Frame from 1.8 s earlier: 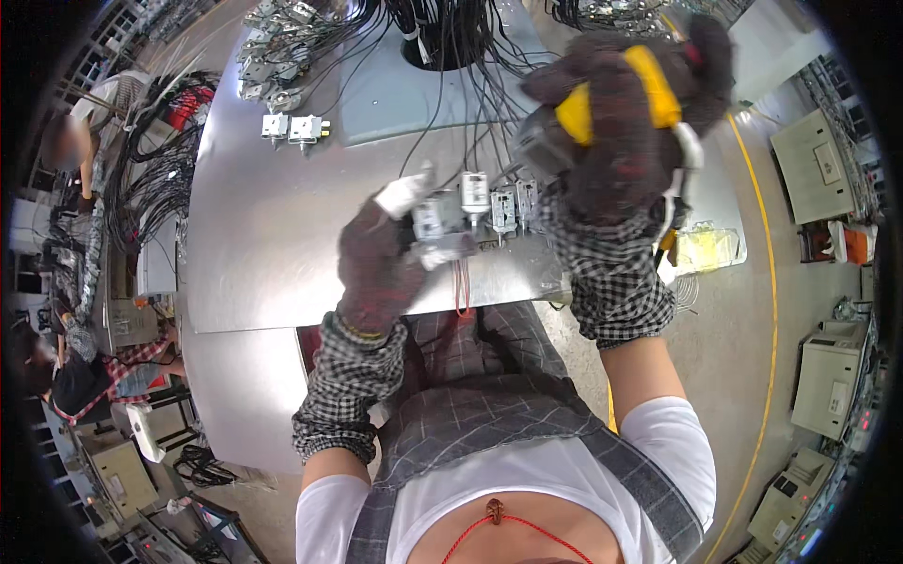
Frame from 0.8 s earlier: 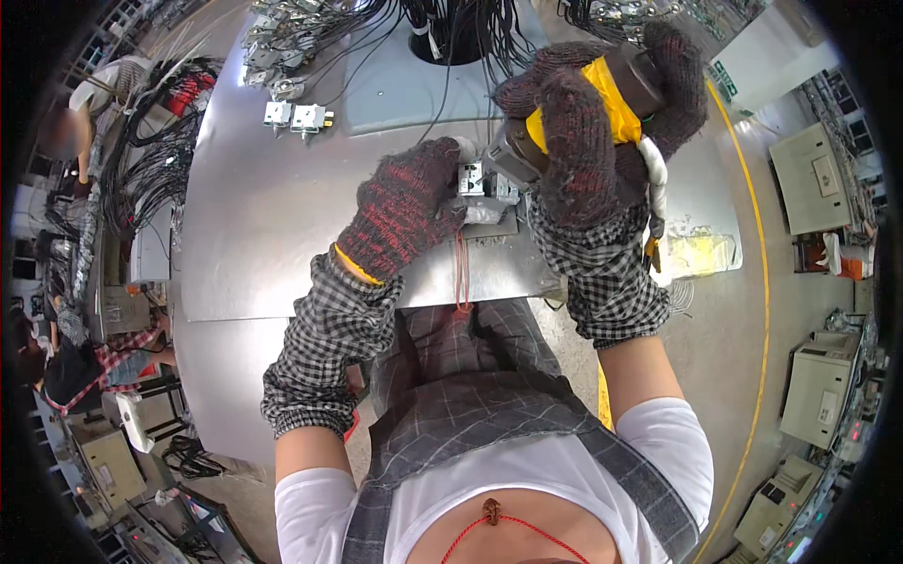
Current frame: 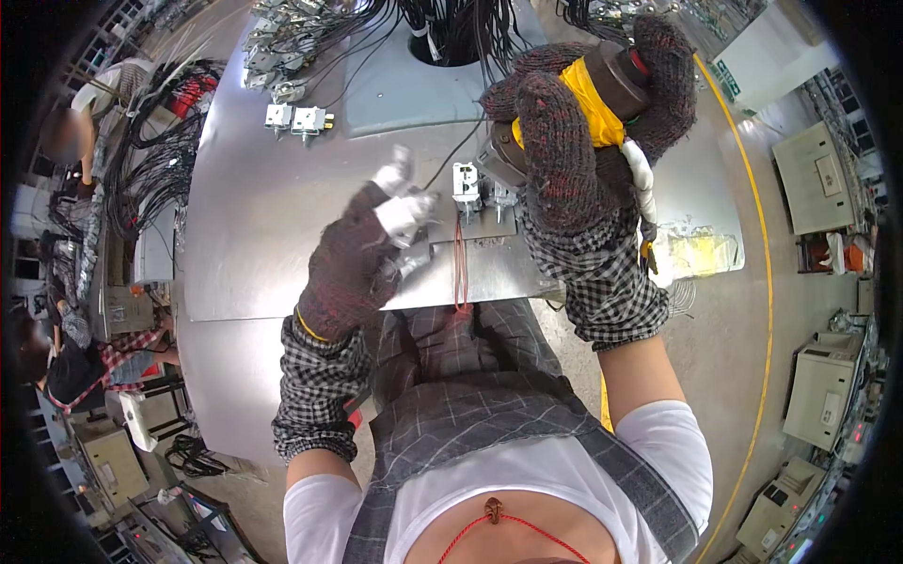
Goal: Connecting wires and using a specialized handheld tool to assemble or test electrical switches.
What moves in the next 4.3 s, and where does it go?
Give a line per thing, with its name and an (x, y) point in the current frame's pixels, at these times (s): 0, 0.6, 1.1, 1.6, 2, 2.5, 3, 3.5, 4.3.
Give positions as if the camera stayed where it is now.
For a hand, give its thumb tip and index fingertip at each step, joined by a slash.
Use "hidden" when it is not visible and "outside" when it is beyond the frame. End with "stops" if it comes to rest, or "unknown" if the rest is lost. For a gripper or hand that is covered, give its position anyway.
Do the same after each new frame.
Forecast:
yellow and grey electric screwdriver: (567, 110) (591, 107) (572, 114) (567, 98) (728, 123) (726, 121) (734, 139) (720, 125) (688, 48)
bundle of black-wired switches: (487, 49) (487, 49) (487, 49) (487, 49) (487, 49) (544, 65) (602, 76) (544, 92) (515, 63)
metal switch with black wire: (412, 228) (450, 180) (465, 186) (476, 181) (465, 221) (465, 221) (480, 214) (412, 235) (386, 232)
left hand: (423, 244)/(414, 191) (482, 214)/(455, 152) (482, 224)/(461, 136) (482, 222)/(469, 146) (469, 54)/(448, 11) outside outside (397, 17)/outside (354, 41)/(306, 3)
right hand: (501, 120)/(527, 52) (597, 71)/(675, 23) (509, 131)/(511, 92) (478, 130)/(483, 71) (773, 122)/(774, 84) (764, 119)/(763, 86) (772, 134)/(772, 105) (760, 118)/(753, 84) (710, 25)/outside

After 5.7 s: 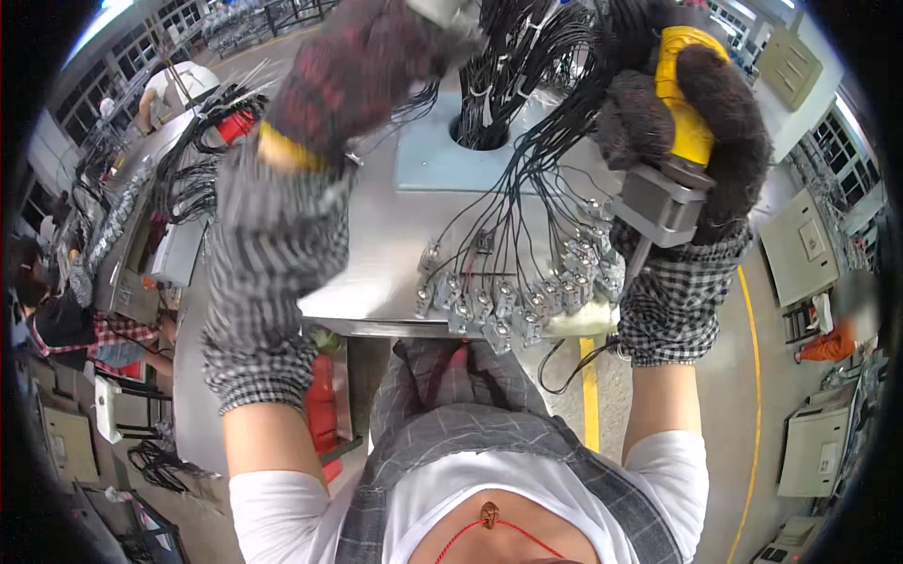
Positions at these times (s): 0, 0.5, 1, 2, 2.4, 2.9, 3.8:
yellow and grey electric screwdriver: (680, 127) (786, 202) (752, 213) (744, 233) (763, 245) (624, 185) (589, 189)
bundle of black-wired switches: (536, 155) (486, 214) (170, 361) (196, 188) stops
bundle of black-wired switches: (356, 101) (356, 101) (356, 101) (356, 101) (356, 101) (359, 114) (351, 161)
right hand: (711, 55)/outside (834, 181)/(782, 77) (769, 186)/(749, 140) (780, 231)/(762, 190) (787, 236)/(772, 165) (645, 164)/(617, 126) (587, 160)/(571, 137)

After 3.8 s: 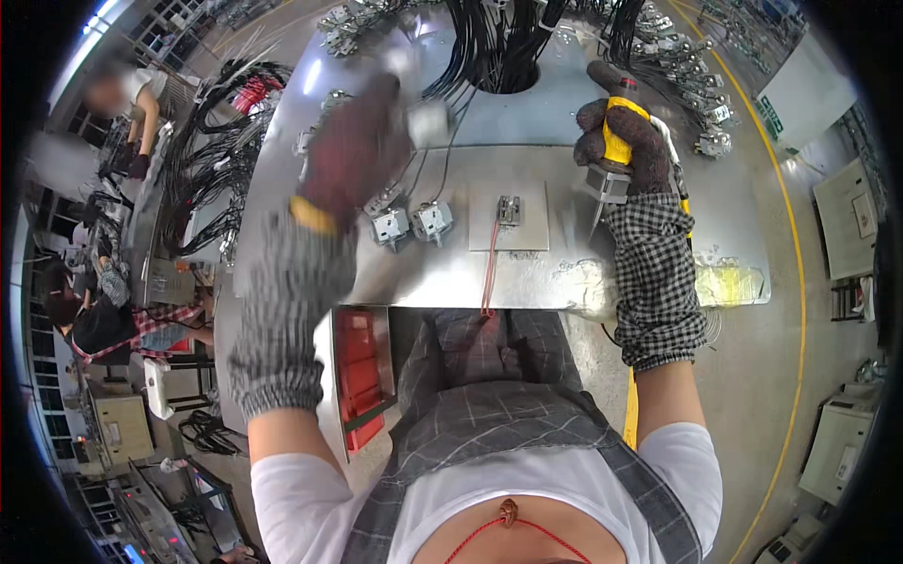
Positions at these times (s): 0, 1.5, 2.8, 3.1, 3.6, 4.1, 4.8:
yellow and grey electric screwdriver: (618, 141) (607, 125) (590, 149) (580, 150) (645, 131) (599, 143) (579, 145)
bundle of black-wired switches: (346, 127) (353, 144) stops
metal switch with black wire: (433, 219) (497, 207) (507, 202) (503, 200) (503, 200) hidden hidden
metal switch with black wire: (391, 226) hidden hidden (470, 208) (516, 198) (505, 198) (539, 232)
left hand: (449, 140)/(407, 87) (496, 227)/(505, 172) (504, 260)/(512, 174) (479, 249)/(483, 175) (525, 236)/(517, 165) (514, 227)/(505, 174) (485, 235)/(477, 176)
right hand: (613, 108)/(594, 78) (624, 99)/(691, 50) (576, 164)/(624, 79) (574, 135)/(617, 67) (641, 100)/(697, 59) (548, 157)/(583, 102) (551, 126)/(642, 60)

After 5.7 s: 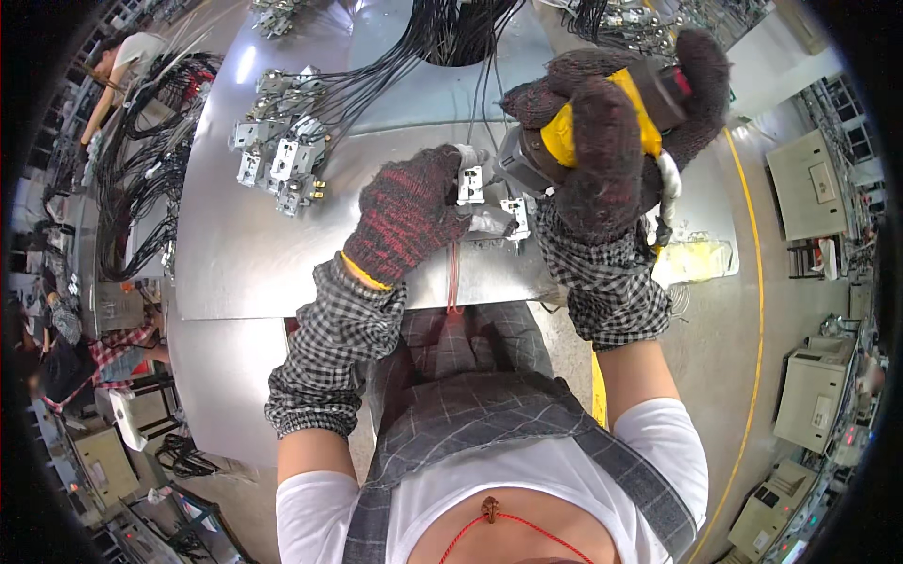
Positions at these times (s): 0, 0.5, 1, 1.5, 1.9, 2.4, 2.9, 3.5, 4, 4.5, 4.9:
yellow and grey electric screwdriver: (595, 124) (574, 134) (564, 132) (580, 124) (608, 121) (575, 133) (561, 121) (571, 115) (603, 123) (597, 128) (549, 126)
metal switch with black wire: hidden hidden (328, 194) (421, 225) (463, 187) (515, 220) stops
metal switch with black wire: hidden hidden hidden hidden hidden hidden (396, 222) (415, 233) (471, 187) (469, 186) (476, 195)
left hand: (487, 222)/(467, 155) (323, 196)/(286, 152) (363, 210)/(339, 145) (459, 246)/(441, 183) (480, 223)/(463, 159) (438, 234)/(420, 165) (390, 250)/(370, 198) (434, 248)/(431, 204) (480, 216)/(467, 154) (478, 210)/(467, 156) (459, 225)/(423, 142)
right hand: (624, 86)/(632, 30) (611, 92)/(605, 13) (559, 99)/(669, 32) (617, 74)/(574, 21) (626, 90)/(693, 41) (606, 143)/(596, 71) (549, 95)/(642, 12) (588, 84)/(651, 18) (634, 95)/(707, 42) (613, 112)/(644, 39) (545, 154)/(515, 96)

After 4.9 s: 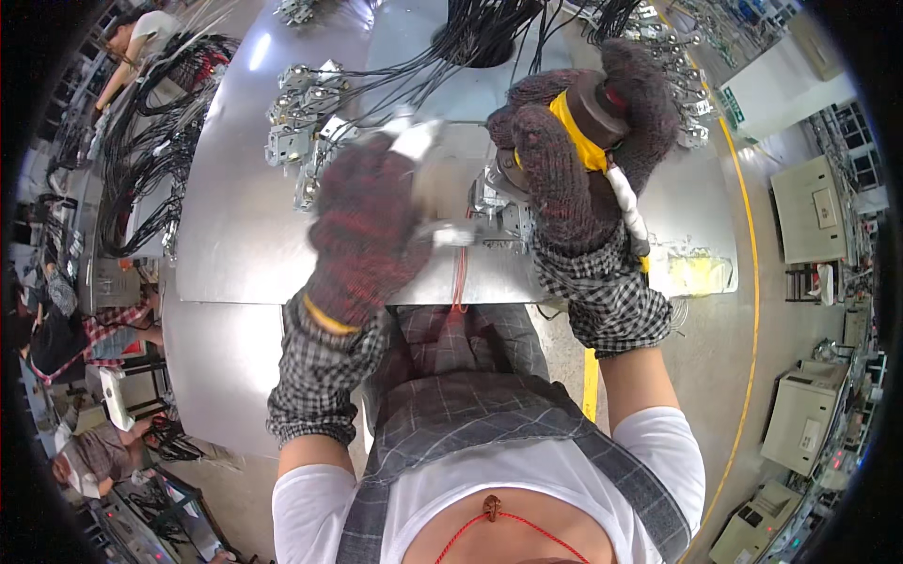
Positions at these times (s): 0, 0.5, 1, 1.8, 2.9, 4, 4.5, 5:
yellow and grey electric screwdriver: (564, 130) (563, 123) (625, 133) (589, 121) (670, 115) (586, 132) (636, 125) (582, 132)
metal switch with black wire: hidden (391, 201) (481, 180) (482, 181) hidden hidden hidden hidden
metal switch with black wire: hidden hidden hidden (390, 227) (481, 184) (475, 186) (475, 186) hidden
metal switch with black wire: hidden hidden hidden hidden hidden (452, 211) (466, 190) (473, 183)
left hand: (467, 222)/(437, 137) (415, 219)/(398, 166) (487, 207)/(478, 155) (406, 249)/(381, 201) (493, 222)/(481, 157) (478, 248)/(457, 161) (487, 226)/(473, 158) (481, 218)/(473, 147)
right hand: (558, 156)/(532, 98) (530, 132)/(499, 93) (658, 119)/(703, 37) (582, 84)/(682, 36) (704, 78)/(659, 50) (608, 97)/(673, 47) (680, 94)/(709, 58) (561, 139)/(598, 61)

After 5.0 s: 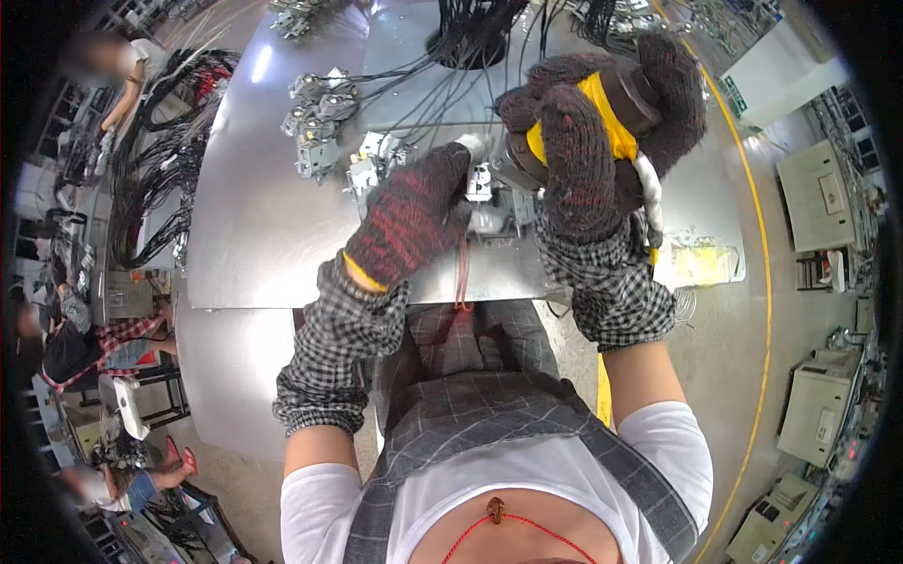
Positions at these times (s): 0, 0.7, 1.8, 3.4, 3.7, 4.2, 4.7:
yellow and grey electric screwdriver: (581, 124) (584, 125) (617, 115) (634, 110) (637, 104) (632, 103) (627, 100)
metal switch with black wire: hidden (390, 225) (488, 184) stops
left hand: (488, 214)/(479, 145) (402, 217)/(383, 180) (487, 215)/(485, 150) (414, 167)/(417, 148) (432, 176)/(426, 154) (408, 148)/(409, 132) (473, 209)/(469, 179)
right hand: (560, 131)/(594, 54) (563, 103)/(657, 41) (637, 75)/(718, 46) (639, 86)/(632, 57) (605, 90)/(608, 58) (597, 88)/(590, 55) (626, 75)/(601, 55)

